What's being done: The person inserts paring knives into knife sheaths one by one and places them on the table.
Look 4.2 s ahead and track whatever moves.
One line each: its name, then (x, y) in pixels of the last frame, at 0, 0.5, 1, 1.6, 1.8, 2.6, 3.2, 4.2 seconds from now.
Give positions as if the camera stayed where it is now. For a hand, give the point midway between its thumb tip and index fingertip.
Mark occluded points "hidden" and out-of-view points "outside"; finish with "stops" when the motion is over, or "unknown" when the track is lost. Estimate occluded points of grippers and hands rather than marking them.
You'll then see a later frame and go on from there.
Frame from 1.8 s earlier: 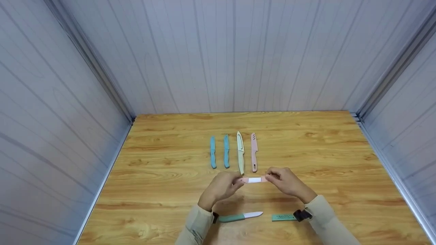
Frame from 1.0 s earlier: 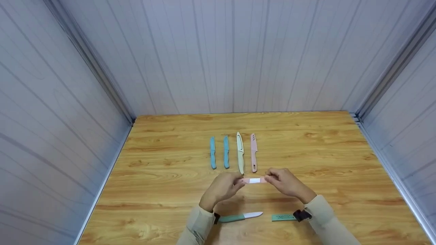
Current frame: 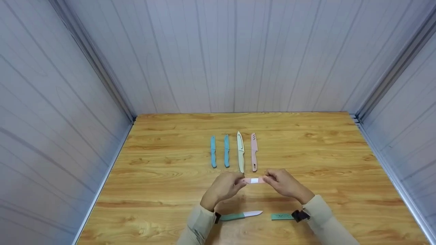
small pink-handled paring knife: (249, 180) (248, 181) (248, 181) (249, 181) (249, 181) (249, 182) (251, 181) (258, 173)
small pink knife sheath: (268, 179) (267, 179) (266, 179) (265, 180) (265, 180) (263, 179) (266, 176) (275, 159)
right hand: (262, 179) (261, 179) (259, 179) (258, 180) (258, 180) (255, 181) (259, 177) (263, 163)

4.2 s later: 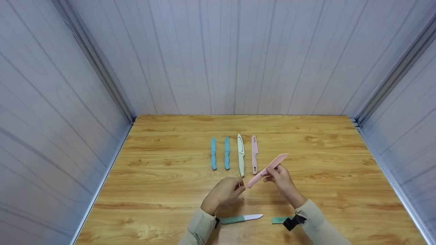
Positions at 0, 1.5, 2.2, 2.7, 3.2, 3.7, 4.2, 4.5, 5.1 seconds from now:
small pink-handled paring knife: (260, 176) (269, 161) stops
small pink knife sheath: (277, 162) (268, 145) stops
green-handled paring knife: (242, 218) (241, 218) (241, 218) (240, 207) (236, 192) (236, 183) (237, 181) (238, 180) (244, 181)
green knife sheath: (283, 220) (283, 220) (283, 220) (283, 220) (283, 220) (284, 222) (284, 218) (281, 202) (279, 180)
left hand: (243, 187) (234, 223) (234, 220) (234, 211) (230, 196) (230, 185) (231, 183) (232, 183) (238, 185)
right hand: (264, 166) (267, 151) (265, 152) (268, 153) (274, 183) (278, 223) (278, 218) (275, 201) (276, 180)

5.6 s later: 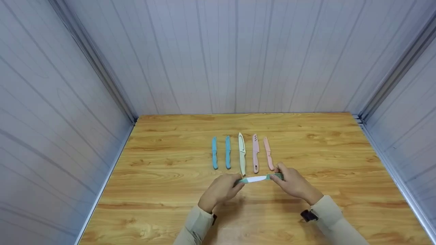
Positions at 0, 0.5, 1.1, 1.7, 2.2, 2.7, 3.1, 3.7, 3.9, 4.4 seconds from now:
green knife sheath: (278, 176) (277, 177) (274, 178) (273, 178) (272, 178) (271, 179) (270, 180) stops
left hand: (240, 183) (242, 184) (244, 185) (245, 184) (246, 184) stops
right hand: (270, 175) (269, 176) (265, 177) (262, 178) (263, 180) stops

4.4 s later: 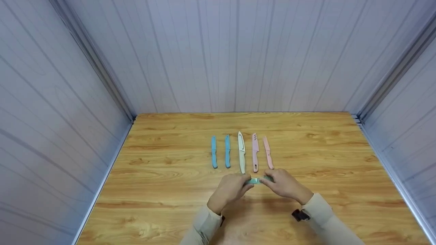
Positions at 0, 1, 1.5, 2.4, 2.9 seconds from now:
green-handled paring knife: (253, 181) (255, 178) (258, 177) (277, 171) (285, 170)
green knife sheath: (268, 178) (271, 171) (272, 167) (286, 155) (284, 153)
left hand: (248, 184) (249, 184) (254, 182) (229, 185) (222, 187)
right hand: (260, 180) (263, 173) (257, 174) (275, 164) (280, 162)

